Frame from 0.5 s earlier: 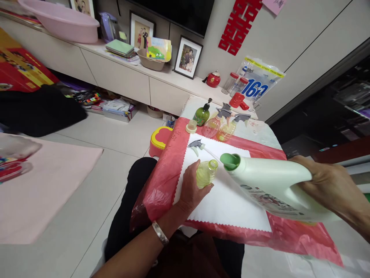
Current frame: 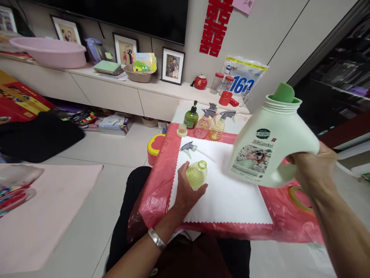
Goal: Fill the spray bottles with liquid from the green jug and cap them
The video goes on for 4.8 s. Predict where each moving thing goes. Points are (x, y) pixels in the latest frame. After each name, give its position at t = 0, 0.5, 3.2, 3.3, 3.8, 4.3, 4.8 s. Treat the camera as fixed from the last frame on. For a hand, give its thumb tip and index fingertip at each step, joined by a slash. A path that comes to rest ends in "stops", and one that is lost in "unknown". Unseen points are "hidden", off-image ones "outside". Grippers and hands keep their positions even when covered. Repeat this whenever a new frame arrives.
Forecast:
pale green detergent jug: (271, 143) (242, 143) hidden hidden (247, 146) stops
clear yellow spray bottle: (197, 175) (195, 175) (205, 179) (205, 179) (205, 179) (200, 180) (195, 177)
grey spray head with green trigger: (188, 147) (188, 147) (209, 157) (208, 158) (209, 160) (205, 161) (198, 160)
left hand: (204, 183)/(188, 163) (183, 173)/(182, 164) (199, 156)/(213, 151) (199, 158)/(212, 153) (199, 160)/(213, 155) (195, 164)/(205, 147) (200, 177)/(184, 160)
right hand: (289, 151)/(295, 150) (255, 150)/(257, 151) unknown

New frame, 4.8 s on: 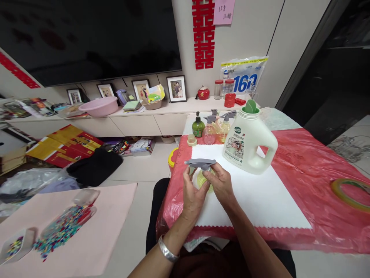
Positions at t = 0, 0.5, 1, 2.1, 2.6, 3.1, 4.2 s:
left hand: (208, 178)/(193, 165) (211, 179)/(202, 169) (209, 183)/(202, 169) (208, 182)/(201, 167) (208, 180)/(201, 165) (208, 179)/(202, 166) (206, 180)/(199, 166)

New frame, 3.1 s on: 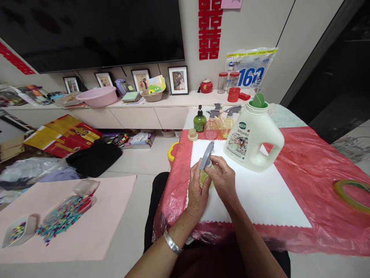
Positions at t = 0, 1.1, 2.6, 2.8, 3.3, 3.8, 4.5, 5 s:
clear yellow spray bottle: (204, 177) (204, 175) (206, 176) (206, 176) (205, 176) (206, 176) (209, 171) (215, 170)
grey spray head with green trigger: (207, 157) (207, 156) (208, 157) (208, 159) (207, 160) (211, 161) (223, 154) (246, 142)
left hand: (208, 175)/(203, 162) (206, 176)/(200, 162) (207, 176)/(200, 161) (207, 175)/(199, 160) (206, 175)/(198, 160) (209, 176)/(194, 157) (214, 184)/(193, 160) (205, 185)/(208, 164)
right hand: (206, 166)/(206, 158) (205, 166)/(206, 160) (208, 165)/(203, 162) (205, 168)/(206, 160) (206, 166)/(204, 160) (209, 167)/(202, 163) (215, 159)/(212, 152) (234, 148)/(238, 148)

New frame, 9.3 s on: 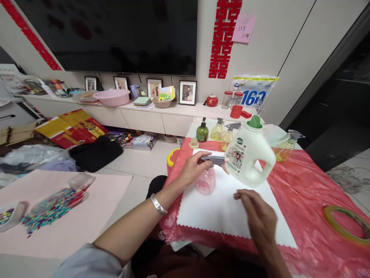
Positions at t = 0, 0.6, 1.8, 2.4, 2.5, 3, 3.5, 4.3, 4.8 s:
pale green detergent jug: (249, 154) (249, 154) (249, 154) (249, 154) (249, 154) (249, 154) (247, 153) (263, 172) (279, 190)
grey spray head with pink trigger: (215, 161) (214, 166) (212, 170) (278, 146) (247, 154) (220, 181) stops
left hand: (212, 163)/(211, 154) (214, 192)/(204, 170) (215, 194)/(205, 172) (212, 194)/(200, 171) (210, 190)/(197, 169) (208, 187)/(195, 169) (208, 184)/(193, 168) (209, 185)/(196, 168) (210, 185)/(197, 168)
right hand: (243, 195)/(240, 192) (205, 172)/(210, 172) (203, 173)/(207, 165) (258, 155)/(262, 147) (241, 164)/(242, 159) (234, 182)/(235, 179) (260, 165)/(265, 162) unknown

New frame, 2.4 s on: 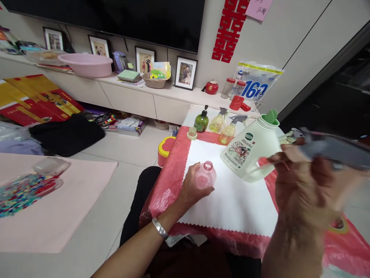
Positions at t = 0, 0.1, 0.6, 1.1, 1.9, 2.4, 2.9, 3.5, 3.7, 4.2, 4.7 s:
pale green detergent jug: (254, 149) (254, 149) (254, 149) (251, 149) (269, 171) (286, 192) (271, 184) (273, 182) stops
grey spray head with pink trigger: (332, 154) (266, 154) (221, 177) stops
left hand: (211, 189)/(199, 164) (210, 185)/(196, 163) (207, 182)/(194, 162) (207, 179)/(192, 161) (208, 179)/(195, 161) (209, 180)/(196, 161) unknown
right hand: (287, 159)/(293, 150) (255, 164)/(254, 158) (236, 179)/(236, 175) (263, 162)/(266, 160) unknown

